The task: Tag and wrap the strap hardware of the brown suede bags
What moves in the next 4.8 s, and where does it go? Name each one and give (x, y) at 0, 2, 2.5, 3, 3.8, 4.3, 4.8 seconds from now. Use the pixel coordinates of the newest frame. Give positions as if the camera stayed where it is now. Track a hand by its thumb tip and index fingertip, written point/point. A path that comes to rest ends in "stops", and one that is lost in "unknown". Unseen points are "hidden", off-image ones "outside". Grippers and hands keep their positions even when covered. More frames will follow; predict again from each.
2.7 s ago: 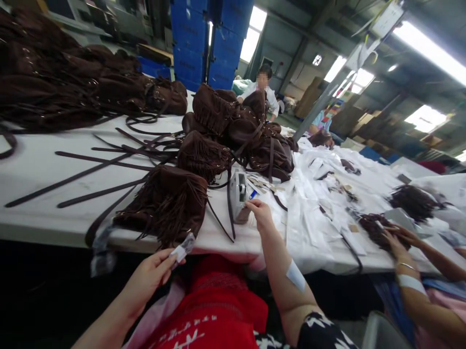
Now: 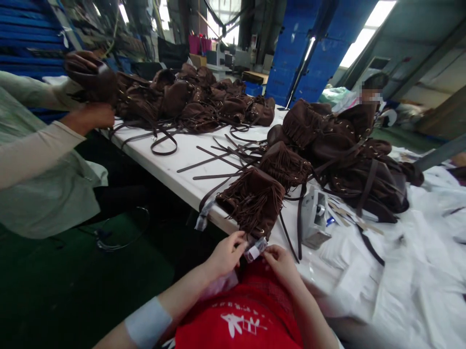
brown suede fringed bag: (253, 201) outside stops
brown suede fringed bag: (285, 164) (285, 166) (266, 145) (220, 191) (232, 207) (231, 209) (236, 248)
left hand: (244, 241)/(245, 237) (245, 205)/(239, 196) (246, 206)/(242, 198) unknown
right hand: (262, 249)/(264, 252) (316, 168)/(315, 169) (279, 138)/(277, 136) (236, 236)/(232, 228) (270, 251)/(261, 253) (279, 250)/(278, 238) (287, 235)/(276, 254)

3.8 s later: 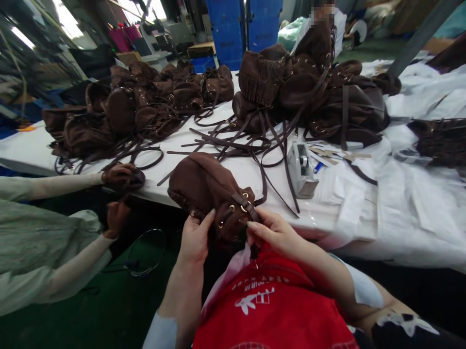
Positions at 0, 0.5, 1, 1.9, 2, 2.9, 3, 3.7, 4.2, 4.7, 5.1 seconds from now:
brown suede fringed bag: (211, 197) (214, 198) (235, 230) (238, 239) (238, 239) (250, 244) (250, 246) (256, 244) (248, 256) (258, 241) (265, 235)
blue lighter: (318, 167) (318, 167) (318, 167) (318, 167) (318, 167) (318, 167) (318, 167) (318, 167) (339, 150) (327, 180) (291, 223)
left hand: (216, 209)/(212, 199) (215, 206)/(213, 198) (222, 206)/(226, 208) (219, 201)/(220, 204) (219, 202)/(221, 204) (259, 222)/(261, 216) (264, 225)/(266, 220) (259, 227)/(260, 220) (263, 230)/(261, 227) (270, 235)/(268, 234) (278, 242)/(277, 241)
right hand: (249, 224)/(246, 228) (262, 218)/(259, 207) (261, 202)/(259, 223) (260, 205)/(262, 223) (259, 206)/(265, 223) (277, 219)/(272, 228) (274, 216)/(269, 226) (324, 165)/(317, 164) (334, 153)/(332, 152) (319, 183)/(315, 178) (295, 220)/(307, 241)

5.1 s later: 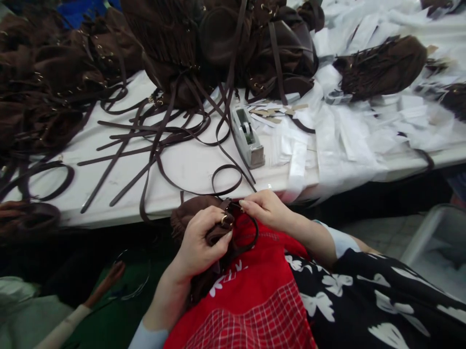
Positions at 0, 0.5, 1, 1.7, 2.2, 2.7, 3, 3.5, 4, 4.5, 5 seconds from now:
brown suede fringed bag: (204, 238) (207, 231) (206, 234) (202, 247) (181, 261) (144, 273) (167, 277) (176, 256) (163, 253) (169, 250) (175, 244)
blue lighter: (237, 207) (237, 209) (234, 208) (261, 166) (250, 174) (214, 239) (228, 258) (208, 251) (208, 243) (208, 232) (209, 223)
left hand: (229, 231)/(228, 230) (229, 233)/(232, 231) (228, 233)/(230, 231) (188, 224)/(190, 218) (150, 249)/(150, 240) (80, 271)/(66, 267) (114, 273)/(114, 267) (204, 274)/(202, 241) (188, 253)/(183, 241) (182, 249)/(170, 227) (208, 236)/(192, 223)
right hand: (239, 203)/(257, 217) (235, 201)/(251, 216) (233, 203)/(249, 217) (253, 170)/(261, 179) (245, 178)/(251, 182) (210, 252)/(220, 249) (233, 279)/(234, 276) (224, 255)/(224, 257) (210, 257)/(223, 248) (207, 246)/(215, 243) (200, 238)/(214, 239)

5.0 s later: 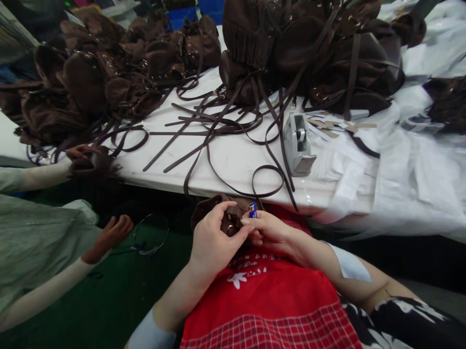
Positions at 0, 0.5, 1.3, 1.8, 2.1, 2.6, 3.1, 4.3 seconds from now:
brown suede fringed bag: (217, 219) (226, 213) (230, 215) (228, 215) (229, 215) (230, 216) (232, 218) (239, 224)
blue lighter: (253, 211) (258, 214) (249, 210) (249, 214) (249, 209) (252, 208) (245, 214) (254, 190)
left hand: (245, 223)/(234, 206) (237, 220)/(238, 207) (240, 220)/(241, 206) (240, 221)/(242, 206) (240, 222)/(242, 207) (234, 216)/(232, 204) (237, 219)/(235, 204) (233, 226)/(235, 215)
right hand: (242, 221)/(249, 228) (245, 224)/(244, 225) (250, 201)/(259, 220) (248, 205)/(259, 224) (247, 200)/(258, 220) (243, 218)/(244, 214) (244, 206)/(253, 224) (251, 190)/(252, 191)

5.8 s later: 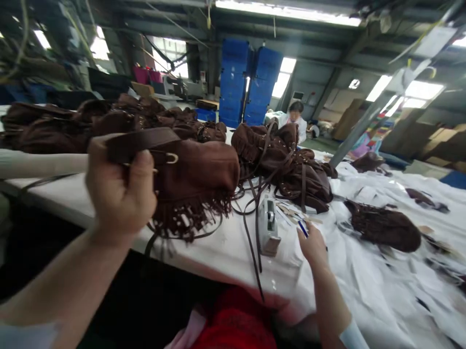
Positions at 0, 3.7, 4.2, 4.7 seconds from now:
brown suede fringed bag: (182, 179) (223, 207) stops
long translucent plastic sleeve: hidden (341, 276) (344, 276) (310, 275)
right hand: (300, 227)/(304, 225) (348, 280)/(352, 281) (348, 267)/(345, 269) (305, 261)/(304, 262)

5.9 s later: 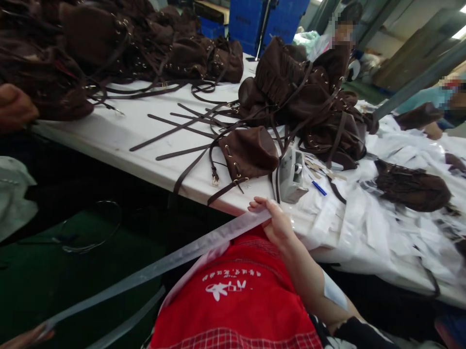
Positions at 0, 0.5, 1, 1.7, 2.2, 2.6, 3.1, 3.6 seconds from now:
brown suede fringed bag: (249, 153) (249, 153) (249, 153) (244, 159) (246, 163) (246, 159) stops
long translucent plastic sleeve: (171, 262) (196, 243) (170, 239) (216, 267) (205, 268) (196, 268) (181, 271) (160, 256)
right hand: (266, 200)/(256, 201) (179, 261)/(173, 267) (201, 221)/(204, 206) (215, 221)/(200, 234) (233, 198)/(220, 213) (227, 200)/(221, 214) (212, 201)/(211, 210) (222, 202)/(217, 206)

